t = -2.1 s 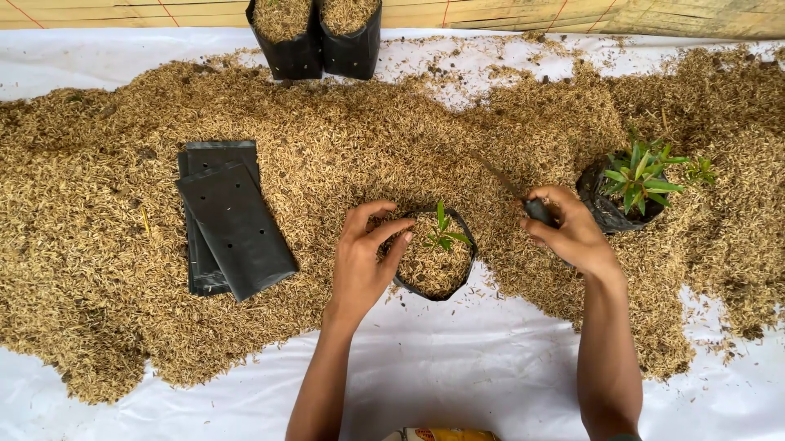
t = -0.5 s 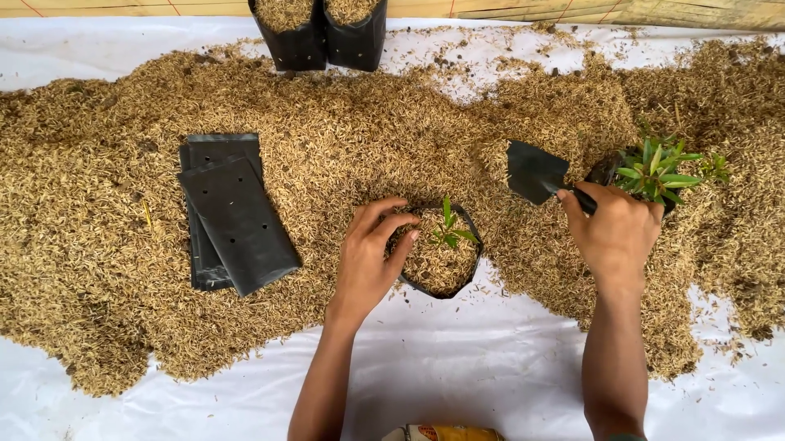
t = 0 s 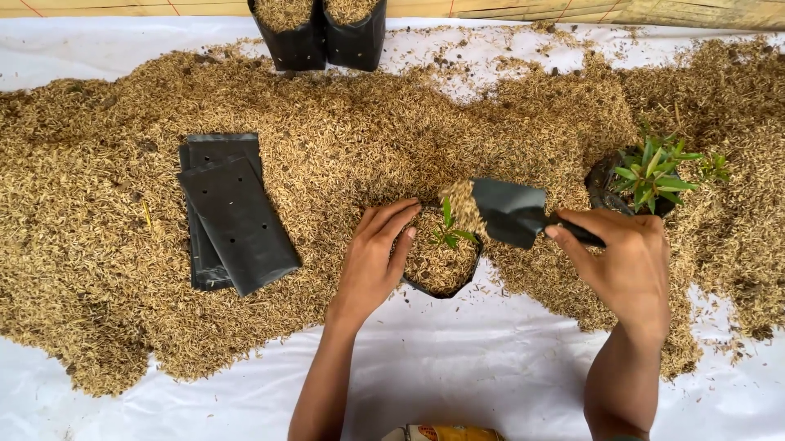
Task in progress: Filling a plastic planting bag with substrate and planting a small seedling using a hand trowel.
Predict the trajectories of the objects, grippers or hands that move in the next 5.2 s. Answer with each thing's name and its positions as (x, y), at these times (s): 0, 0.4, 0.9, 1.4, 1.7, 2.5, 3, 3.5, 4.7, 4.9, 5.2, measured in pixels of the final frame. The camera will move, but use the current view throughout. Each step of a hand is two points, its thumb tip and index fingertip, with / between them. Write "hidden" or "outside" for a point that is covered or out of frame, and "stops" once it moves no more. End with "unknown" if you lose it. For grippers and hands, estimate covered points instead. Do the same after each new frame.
black hand trowel: (525, 217) (505, 225) (532, 178) (535, 167) (543, 182) (554, 186) (567, 187) (531, 194) (487, 113) (464, 82) (493, 58)
left hand: (411, 230)/(419, 207) (412, 233)/(415, 205) (418, 236)/(431, 216) (424, 242)/(438, 218) (418, 245)/(435, 232) (420, 243)/(429, 238) (423, 244)/(425, 225) (407, 230)/(414, 223) (415, 232)/(417, 223) stops
right hand: (563, 223)/(563, 207) (534, 236)/(546, 221) (560, 203)/(576, 170) (532, 197)/(525, 174) (542, 188)/(538, 177) (540, 193)/(545, 193) (556, 191)/(561, 186) (533, 193)/(543, 186) (529, 143)/(511, 110) (502, 116)/(495, 88) (522, 83)/(516, 61)

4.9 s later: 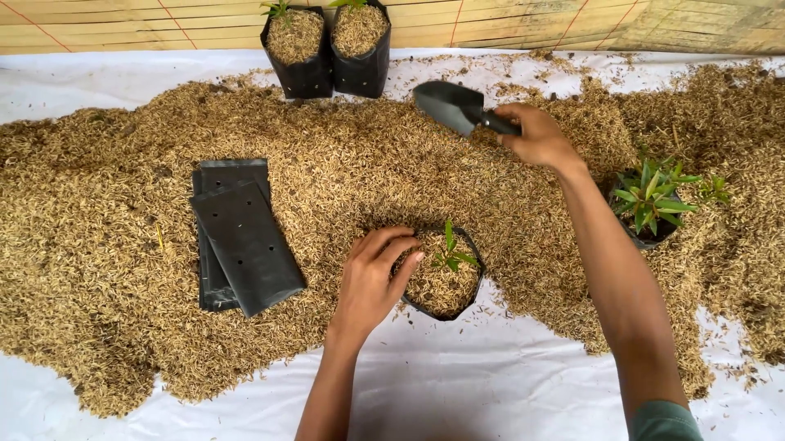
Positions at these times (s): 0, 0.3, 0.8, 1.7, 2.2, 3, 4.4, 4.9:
black hand trowel: (466, 111) (495, 88) (433, 108) (402, 97) (416, 89) (427, 107) (448, 113) (507, 157)
right hand: (503, 143)/(496, 117) (523, 111)/(517, 90) (473, 120)/(450, 104) (463, 112)/(428, 85) (483, 100)/(437, 76) (472, 119)/(454, 107) (481, 115)/(468, 107) (547, 171)/(539, 154)

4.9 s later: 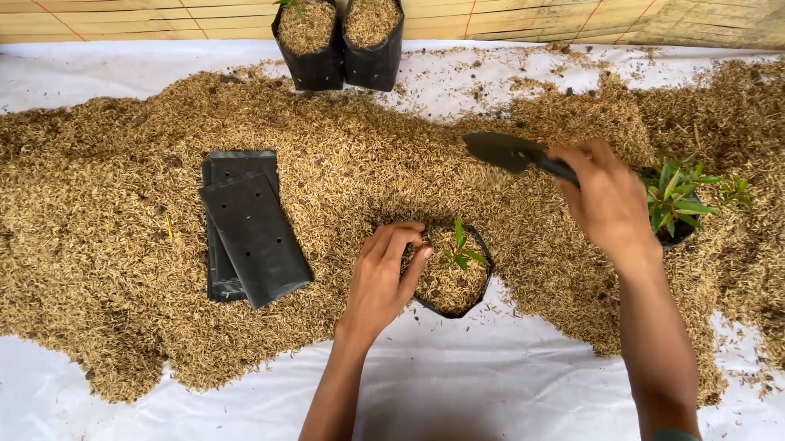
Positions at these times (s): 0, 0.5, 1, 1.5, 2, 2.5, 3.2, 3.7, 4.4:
black hand trowel: (521, 154) (530, 195) (536, 184) stops
filled black planting bag with seedling: (451, 271) (461, 279) (453, 280) (457, 291) (456, 91) (436, 27) (428, 33) (435, 29) (450, 37)
left hand: (426, 247)/(418, 245) (425, 253)/(418, 266) (405, 259)/(411, 225) (421, 287)/(411, 216) (395, 278)/(374, 212) (390, 270)/(376, 208) (409, 266)/(407, 233) (415, 264)/(399, 290) (344, 252)/(354, 240)
right hand: (562, 169)/(555, 151) (536, 246)/(540, 228) (446, 320)/(483, 233) (441, 312)/(500, 231) (440, 130)/(523, 64) (425, 44)/(472, 13) (421, 82)/(481, 6) (431, 86)/(488, 17) (538, 187)/(539, 167)

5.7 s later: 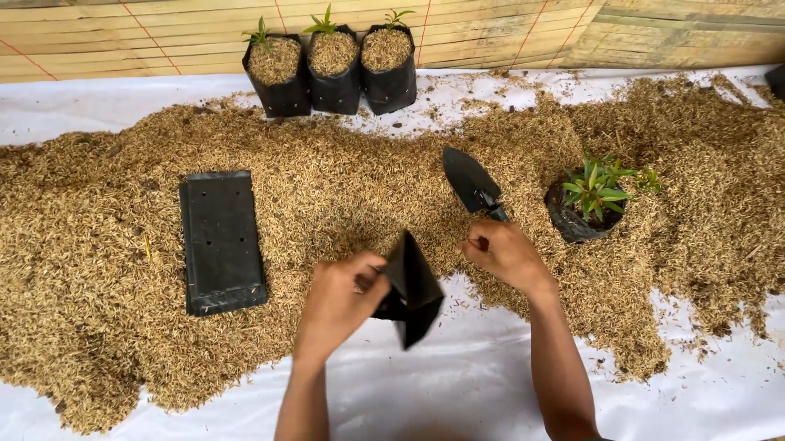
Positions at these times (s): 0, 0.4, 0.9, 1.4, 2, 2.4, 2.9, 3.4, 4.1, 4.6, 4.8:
black hand trowel: (483, 196) (483, 196) (483, 196) (483, 196) (483, 196) (483, 196) (482, 198) (496, 180) (600, 113) (524, 128) (512, 126)
empty black planting bag: (411, 292) (423, 295) (430, 307) (432, 318) (450, 302) (445, 301) (429, 307) stops
left hand: (380, 282)/(389, 267) (409, 279)/(407, 282) (404, 280)/(408, 285) (412, 289)/(410, 294) (412, 313)/(422, 277) (400, 304)/(418, 312) (386, 300)/(404, 268) stops
right hand: (467, 249)/(475, 253) (467, 250)/(459, 243) (453, 313)/(437, 308) (430, 317)/(433, 315) (424, 315)/(423, 312) (430, 309)/(426, 307) (501, 235)/(515, 211) (524, 209)/(526, 196) (617, 127)/(631, 131) (545, 128)/(545, 132) (536, 127)/(533, 129)

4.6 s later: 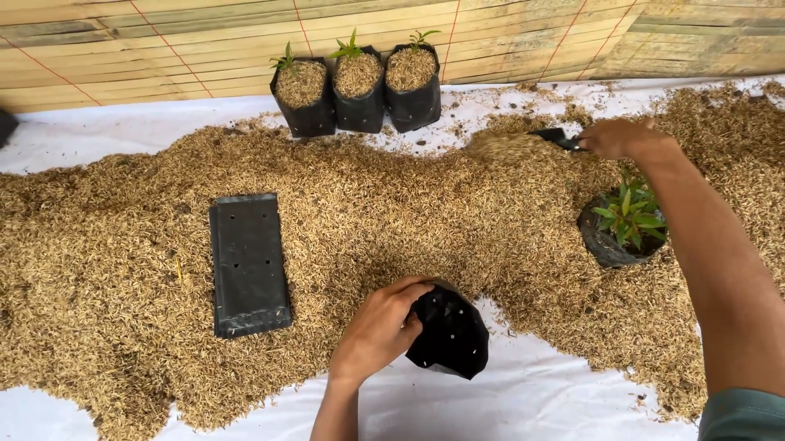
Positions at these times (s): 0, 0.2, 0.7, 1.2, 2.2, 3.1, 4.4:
black hand trowel: (556, 138) (543, 138) (564, 103) (562, 124) (464, 135) (487, 120) (429, 149)
right hand: (579, 138)/(580, 142) (570, 138)/(566, 140) (588, 104)/(601, 105) (578, 139)/(587, 137) (485, 140)/(486, 128) (507, 127)/(515, 135) (443, 151)/(443, 156)

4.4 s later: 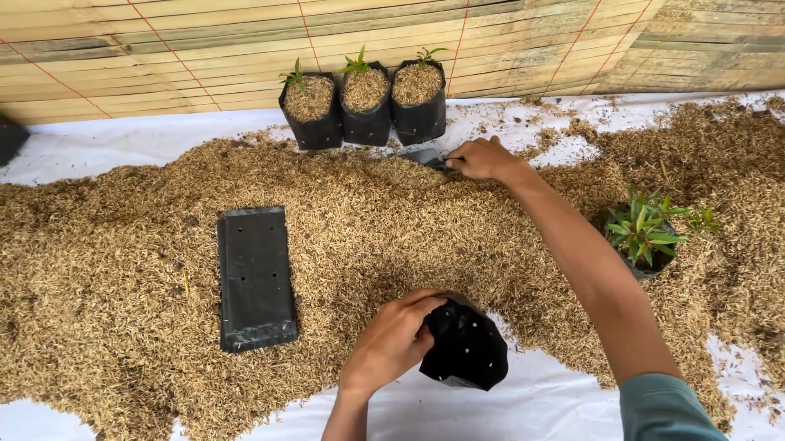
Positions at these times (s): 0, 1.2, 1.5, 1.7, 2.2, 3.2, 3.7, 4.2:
black hand trowel: (434, 160) (468, 160) (459, 152) (489, 150) (440, 135) (425, 158) (377, 136) (377, 157)
right hand: (448, 163)/(448, 167) (475, 165)/(489, 180) (472, 157)/(478, 159) (505, 160)/(511, 152) (461, 137)/(469, 134) (448, 154)/(440, 141) (408, 134)/(388, 121) (409, 146)/(404, 151)

